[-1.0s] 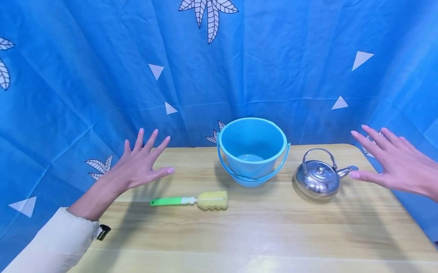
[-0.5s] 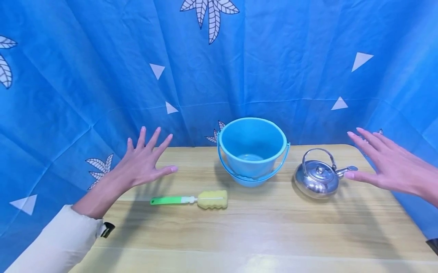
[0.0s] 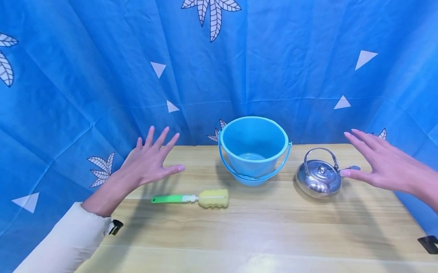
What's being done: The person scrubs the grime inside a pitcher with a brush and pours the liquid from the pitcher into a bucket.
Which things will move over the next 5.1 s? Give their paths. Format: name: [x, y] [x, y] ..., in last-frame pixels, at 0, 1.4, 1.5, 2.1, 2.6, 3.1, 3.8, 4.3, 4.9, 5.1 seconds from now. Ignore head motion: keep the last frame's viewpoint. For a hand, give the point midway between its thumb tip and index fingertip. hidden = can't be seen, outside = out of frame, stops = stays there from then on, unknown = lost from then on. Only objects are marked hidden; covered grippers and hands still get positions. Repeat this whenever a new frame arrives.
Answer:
right hand: [342, 153] [335, 159] [335, 160] [335, 161] [336, 161] [335, 164] [335, 167] [335, 170] stops

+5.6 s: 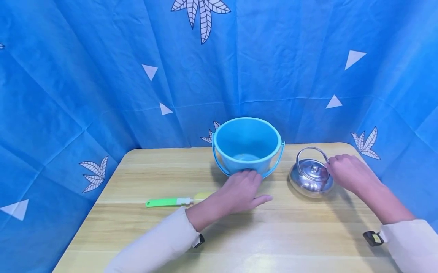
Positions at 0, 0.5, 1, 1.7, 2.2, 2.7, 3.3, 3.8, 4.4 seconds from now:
left hand: [261, 193] [273, 193] [286, 189] [297, 180] [299, 176] [293, 173] [294, 174] [293, 176] [291, 181]

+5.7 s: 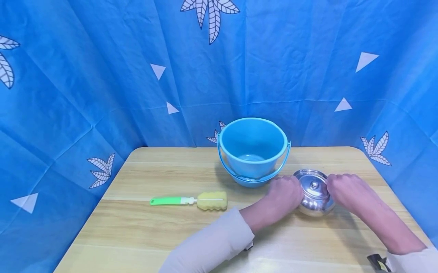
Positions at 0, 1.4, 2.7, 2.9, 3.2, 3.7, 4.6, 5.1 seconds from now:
stainless steel teapot pitcher: [313, 193] [304, 201] [293, 207] [291, 208] [288, 209] [283, 209] [275, 211] [267, 213]
round steel teapot lid: [314, 187] [304, 193] [293, 199] [291, 199] [288, 200] [283, 202] [274, 204] [267, 204]
left hand: [290, 192] [279, 198] [266, 201] [264, 202] [263, 204] [259, 206] [252, 206] [245, 207]
right hand: [333, 188] [321, 193] [310, 201] [309, 202] [306, 203] [301, 205] [292, 206] [285, 206]

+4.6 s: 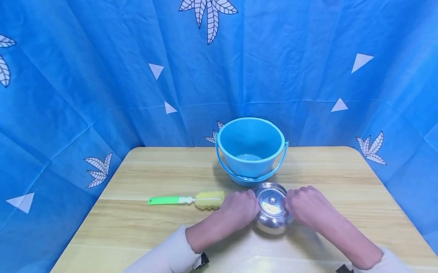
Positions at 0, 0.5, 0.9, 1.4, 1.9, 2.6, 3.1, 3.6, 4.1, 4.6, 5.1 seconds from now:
stainless steel teapot pitcher: [272, 210] [265, 212] [260, 211] [256, 212] [254, 212] stops
round steel teapot lid: [272, 202] [265, 203] [260, 203] [256, 204] [253, 204] stops
left hand: [249, 205] [243, 206] [238, 206] [236, 207] [232, 207] stops
right hand: [289, 205] [282, 204] [278, 205] [275, 205] [271, 205] [270, 205] [270, 204] [270, 203] [270, 201] [265, 197] [258, 196]

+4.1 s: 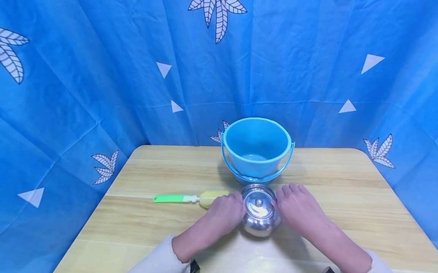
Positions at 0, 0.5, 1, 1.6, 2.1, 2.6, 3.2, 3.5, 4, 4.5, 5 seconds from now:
right hand: [276, 202] [271, 197] [264, 197] [258, 198] [256, 201] stops

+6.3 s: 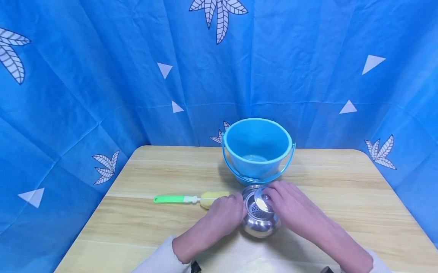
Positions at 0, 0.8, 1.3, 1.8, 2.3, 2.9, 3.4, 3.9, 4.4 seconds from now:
round steel teapot lid: [266, 200] [277, 196] [284, 195] [289, 194] [294, 194] [299, 192] [303, 190] [308, 189] [314, 187]
right hand: [264, 199] [275, 194] [281, 193] [286, 193] [291, 191] [296, 192] [300, 189] [306, 187] [313, 186]

